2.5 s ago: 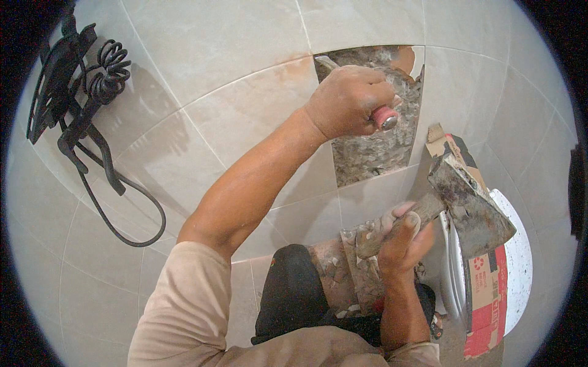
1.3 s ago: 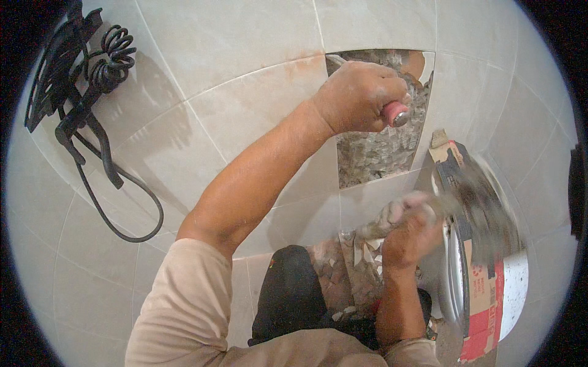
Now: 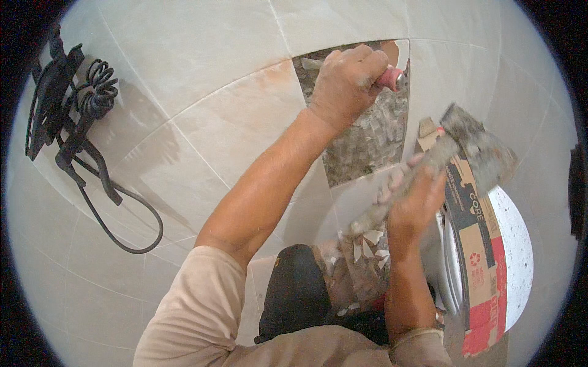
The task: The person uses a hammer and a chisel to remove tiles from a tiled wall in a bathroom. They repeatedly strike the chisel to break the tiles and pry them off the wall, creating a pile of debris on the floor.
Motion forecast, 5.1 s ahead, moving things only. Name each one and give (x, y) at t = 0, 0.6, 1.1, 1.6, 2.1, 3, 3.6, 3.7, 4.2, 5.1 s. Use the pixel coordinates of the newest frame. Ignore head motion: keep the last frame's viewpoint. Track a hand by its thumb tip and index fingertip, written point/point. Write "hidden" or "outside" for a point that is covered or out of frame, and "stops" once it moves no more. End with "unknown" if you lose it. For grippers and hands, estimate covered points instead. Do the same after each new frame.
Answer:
red-handled metal chisel: (354, 71) (353, 71) (349, 71) (352, 70) (370, 90) (406, 175) (421, 79) (416, 77) (412, 68) (414, 68)
hatchet with wooden handle: (439, 156) (418, 121) (419, 122) (418, 121) (439, 167) (402, 289) (437, 273) (443, 259) (475, 221) (527, 233)
left hand: (387, 81)/(381, 72) (392, 74)/(379, 69) (387, 75)/(378, 68) (392, 70)/(379, 67) (398, 97)/(397, 87) (410, 180)/(422, 166) (453, 96)/(448, 86) (449, 96)/(443, 87) (448, 83)/(433, 75) (448, 80)/(434, 74)
right hand: (423, 157)/(406, 158) (414, 137)/(408, 143) (417, 125)/(407, 137) (408, 122)/(397, 135) (432, 170)/(419, 178) (393, 299)/(398, 299) (425, 284)/(421, 284) (432, 273)/(426, 276) (460, 239)/(457, 229) (499, 218)/(484, 179)

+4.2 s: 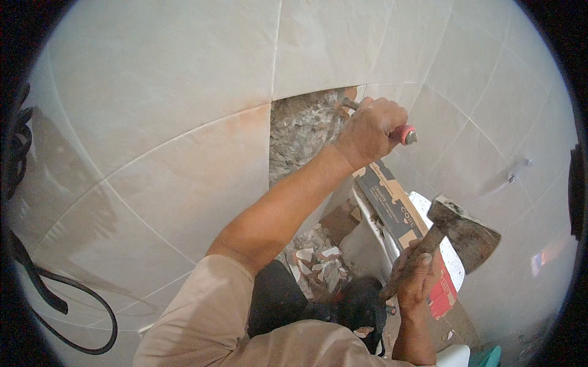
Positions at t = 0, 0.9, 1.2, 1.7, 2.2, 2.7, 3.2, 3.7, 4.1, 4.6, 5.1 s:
red-handled metal chisel: (379, 119) (378, 118) (374, 116) (382, 116) (375, 112) (375, 112) (374, 113) (378, 140) (375, 114) (384, 109) (379, 105)
hatchet with wooden handle: (432, 239) (479, 246) (501, 231) (487, 253) (418, 168) (448, 181) (505, 216) (441, 219) (459, 219) (450, 165) (516, 195)
left hand: (408, 136)/(398, 129) (407, 132)/(397, 127) (404, 129)/(395, 125) (408, 126)/(395, 121) (405, 127)/(395, 121) (407, 125)/(393, 118) (406, 124)/(395, 119) (406, 157)/(396, 151) (404, 128)/(390, 120) (401, 116)/(391, 110) (409, 114)/(392, 110)
right hand: (428, 254)/(416, 245) (462, 242)/(447, 219) (471, 235)/(454, 214) (474, 236)/(453, 215) (426, 199)/(424, 198) (440, 203)/(425, 205) (485, 222)/(464, 205) (435, 235)/(422, 233) (455, 240)/(444, 224) (449, 196)/(436, 194) (491, 219)/(471, 198)

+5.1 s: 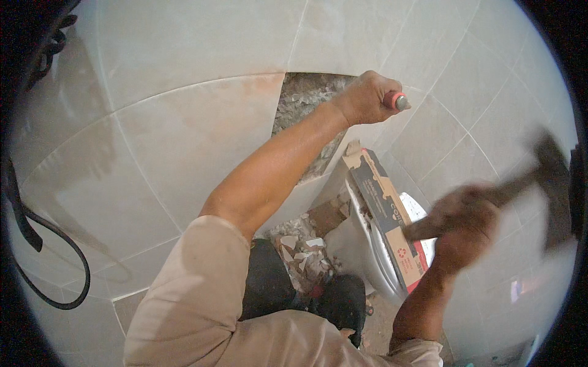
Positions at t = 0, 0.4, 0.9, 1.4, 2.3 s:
red-handled metal chisel: (384, 97) (383, 96) (373, 149) (377, 123) (374, 107)
hatchet with wooden handle: (507, 191) (494, 175) (449, 223) (423, 234) (487, 221)
left hand: (411, 110)/(396, 104) (405, 110)/(392, 103) (390, 157)/(379, 145) (399, 148)/(387, 137) (398, 119)/(383, 112)
right hand: (482, 211)/(463, 191) (463, 200)/(446, 188) (427, 230)/(409, 224) (408, 247)/(396, 248) (445, 222)/(430, 210)

